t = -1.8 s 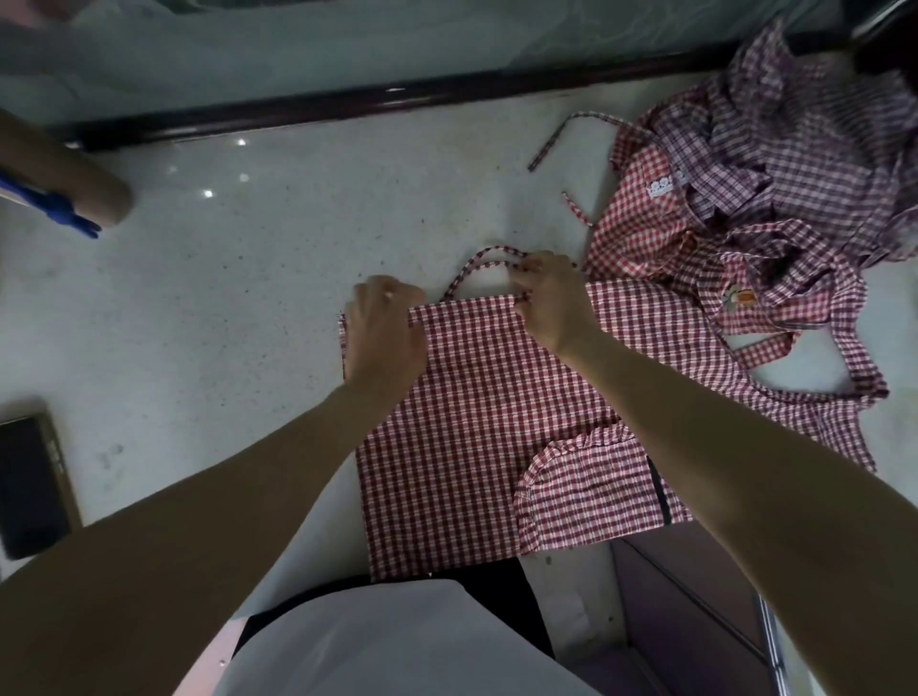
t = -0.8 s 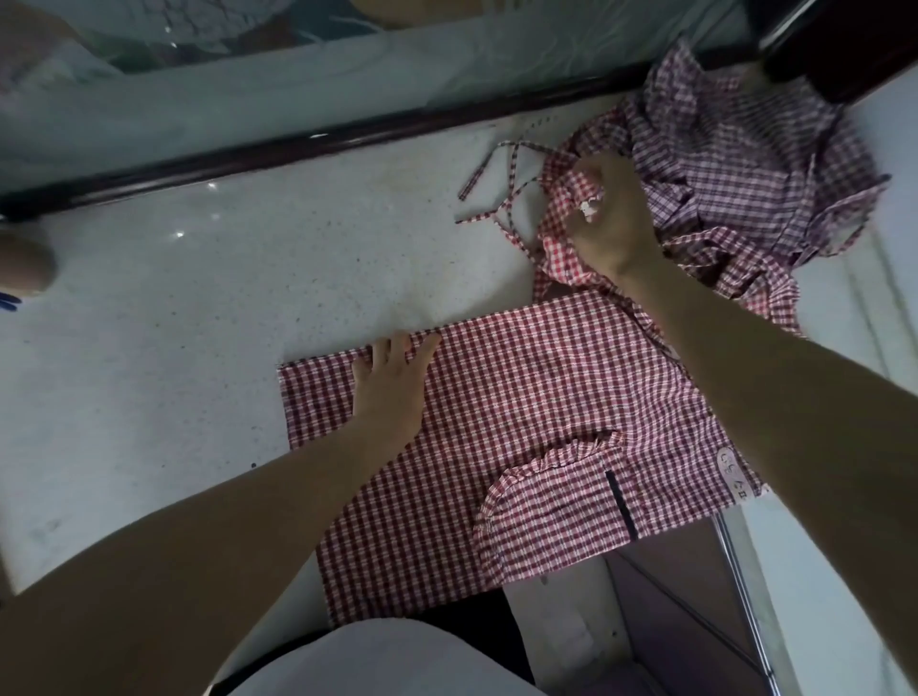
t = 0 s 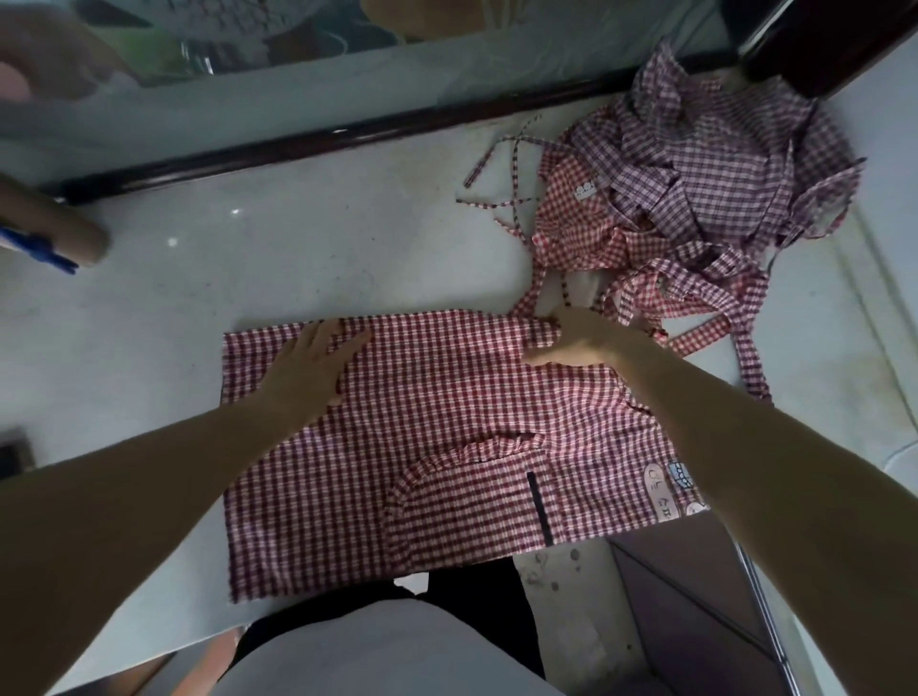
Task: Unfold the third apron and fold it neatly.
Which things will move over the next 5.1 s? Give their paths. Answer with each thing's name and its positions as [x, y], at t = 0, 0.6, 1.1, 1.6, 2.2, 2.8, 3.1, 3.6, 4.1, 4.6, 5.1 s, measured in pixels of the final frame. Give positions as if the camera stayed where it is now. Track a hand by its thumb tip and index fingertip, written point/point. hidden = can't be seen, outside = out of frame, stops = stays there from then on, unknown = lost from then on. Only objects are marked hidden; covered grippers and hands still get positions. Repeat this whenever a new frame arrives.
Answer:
dark red checked apron with zip pocket: [473, 438] [482, 432] [511, 423] [519, 414] [537, 418] [546, 413] [556, 419] [568, 417] [578, 416] [589, 417] [593, 415]
left hand: [348, 394]/[363, 324] [499, 334]/[486, 299] [543, 338]/[537, 325] [555, 313]/[545, 296] [599, 327]/[595, 313] [612, 317]/[602, 321] [632, 327]/[621, 332] [650, 334]/[637, 338] [658, 308]/[626, 324] [662, 302]/[633, 311] [657, 305]/[642, 301]
right hand: [525, 354]/[551, 317] [539, 334]/[575, 329] [600, 346]/[604, 347] [601, 321]/[614, 341] [652, 320]/[656, 292] [747, 269]/[765, 254] [673, 295]/[658, 325] [655, 318]/[663, 323] [702, 285]/[682, 315] [645, 341]/[658, 316] [679, 305]/[672, 321]

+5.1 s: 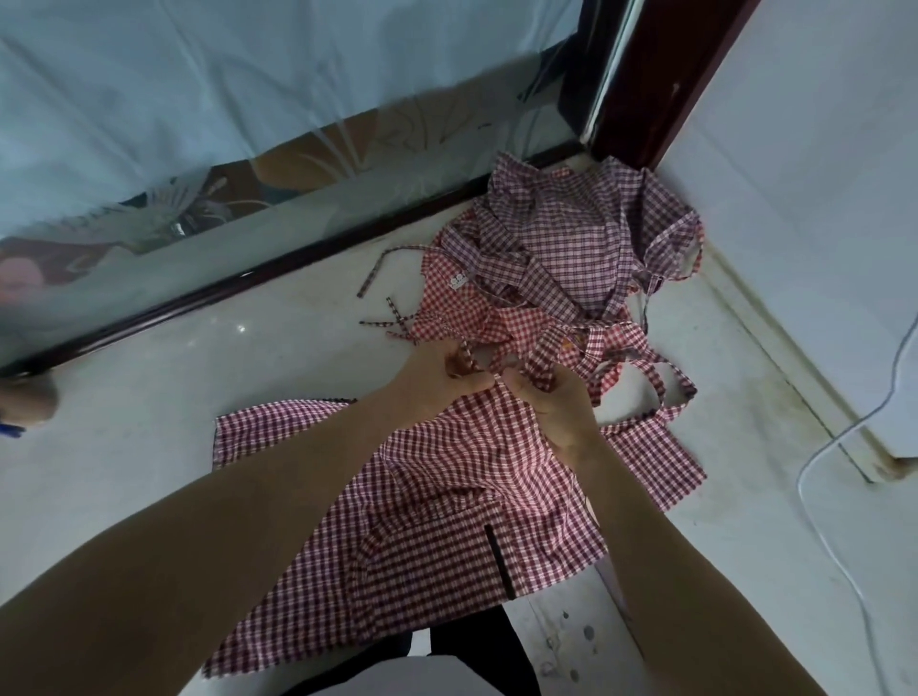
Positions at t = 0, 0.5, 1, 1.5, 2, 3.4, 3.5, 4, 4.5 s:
dark red checked apron with zip pocket: [445, 491] [451, 492] [428, 508] [402, 516] [391, 513] [374, 514] [378, 513] [384, 510] [388, 502]
left hand: [489, 379]/[475, 378] [471, 400]/[465, 388] [342, 462]/[324, 453] [282, 458]/[267, 445] [254, 455]/[246, 454] [342, 544]/[329, 474] [351, 541]/[331, 472] [386, 515]/[334, 459] [484, 525]/[432, 449]
right hand: [504, 377]/[507, 390] [516, 367]/[530, 383] [472, 406]/[489, 402] [469, 386]/[482, 400] [364, 509]/[367, 480] [329, 603]/[335, 506] [360, 573]/[365, 500] [474, 530]/[494, 472] [557, 472]/[580, 464]

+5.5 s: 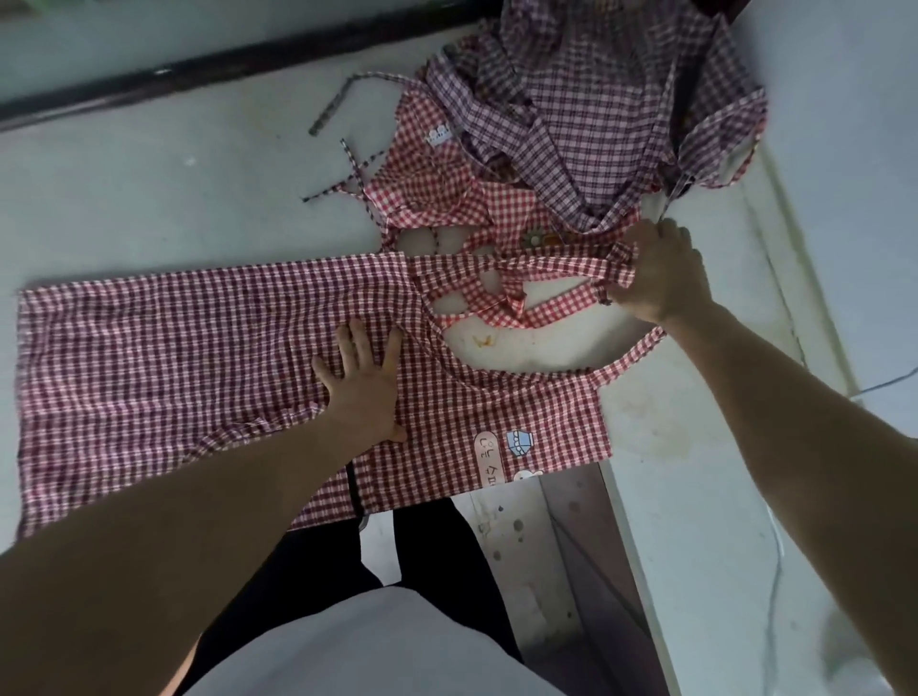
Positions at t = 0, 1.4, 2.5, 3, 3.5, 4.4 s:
right hand: [606, 288]/[632, 249] [643, 218]/[681, 212] [664, 231]/[678, 232] [651, 240]/[662, 236] [700, 257]/[681, 256] [409, 330]/[397, 285]

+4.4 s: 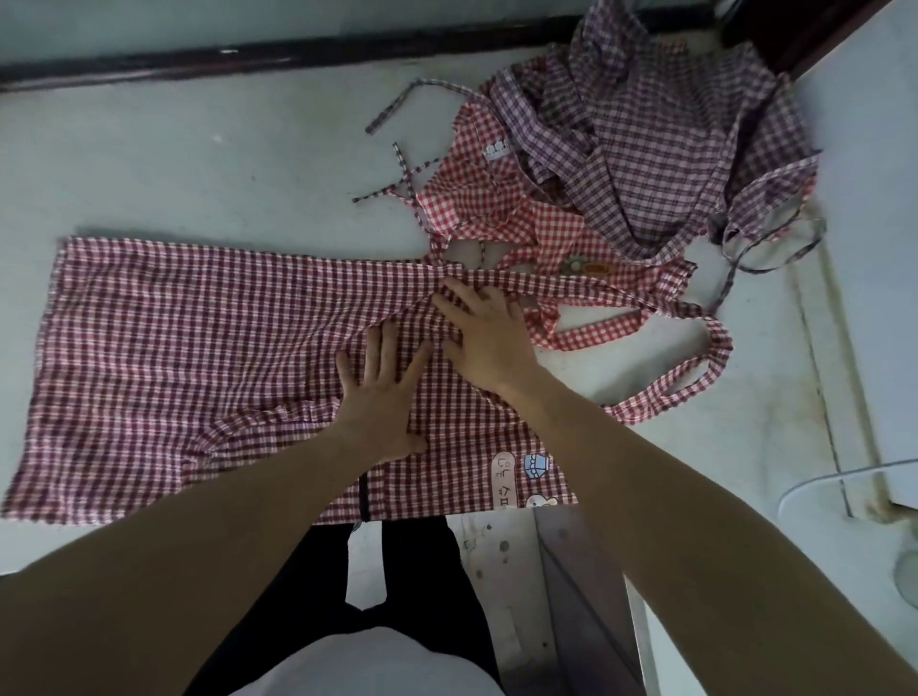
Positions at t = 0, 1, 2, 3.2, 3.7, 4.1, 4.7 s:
dark red checked apron with zip pocket: [337, 390] [307, 388] [299, 393] [295, 371] [303, 360] stops
left hand: [430, 445]/[423, 336] [226, 373]/[198, 320] [271, 512]/[262, 448] [168, 313]/[160, 314] [156, 306]/[164, 291] [160, 276]/[154, 275] [146, 295]/[130, 290]
right hand: [441, 340]/[434, 293] [342, 438]/[348, 345] [329, 488]/[327, 451] [417, 335]/[431, 342] [432, 313]/[452, 327] [436, 290]/[454, 318] [431, 290]/[468, 299]

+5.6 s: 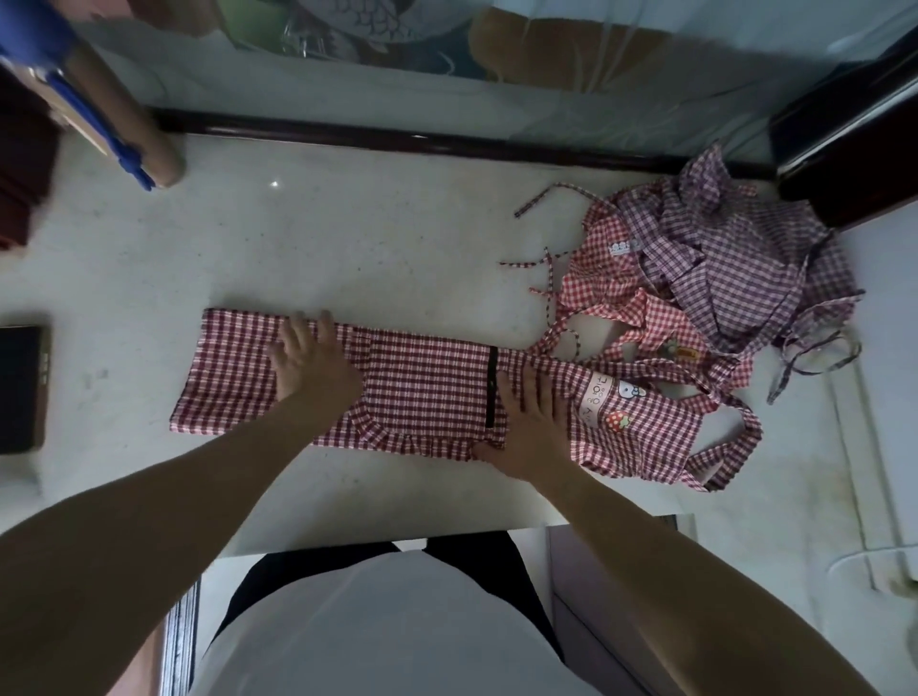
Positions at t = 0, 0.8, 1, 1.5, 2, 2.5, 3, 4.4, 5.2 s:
dark red checked apron with zip pocket: [452, 397] [466, 396] [478, 398] [481, 400] [484, 403] [480, 412] [471, 420] [605, 448] outside
left hand: [344, 368]/[311, 314] [526, 431]/[493, 353] [528, 433]/[496, 354] [535, 434]/[495, 366] [536, 436]/[495, 367] [544, 452]/[503, 377] [476, 492]/[445, 410] [474, 384]/[416, 384] outside/[407, 637]
right hand: [471, 439]/[508, 367] [642, 444]/[662, 455] [671, 416]/[673, 407] [685, 453]/[692, 443] [779, 422]/[769, 412] [755, 403]/[757, 395] [524, 479]/[536, 424] [822, 473]/[844, 516] outside

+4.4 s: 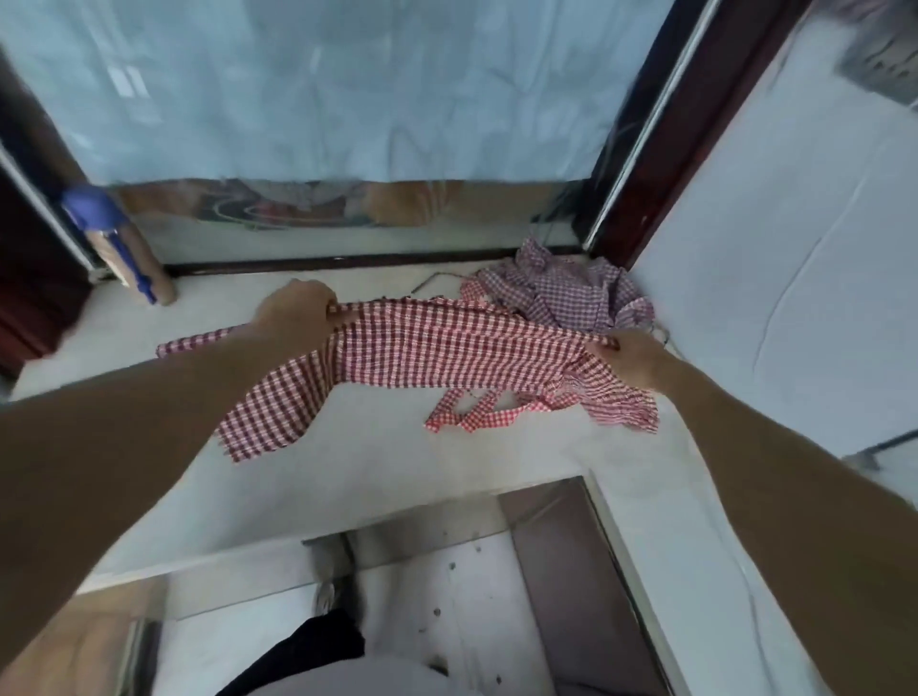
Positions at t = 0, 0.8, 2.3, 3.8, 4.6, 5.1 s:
dark red checked apron with zip pocket: [445, 347] [495, 522] [392, 418] [378, 440] [316, 434] [322, 429]
left hand: [352, 311]/[322, 324] [380, 483]/[328, 477] [296, 393]/[294, 387] [305, 415]/[262, 406] [351, 422]/[327, 419] [362, 426]/[357, 420]
right hand: [584, 345]/[604, 364] [675, 491]/[669, 480] [429, 420]/[436, 383] [417, 417]/[441, 456] [367, 431]/[376, 420] [489, 451]/[502, 442]

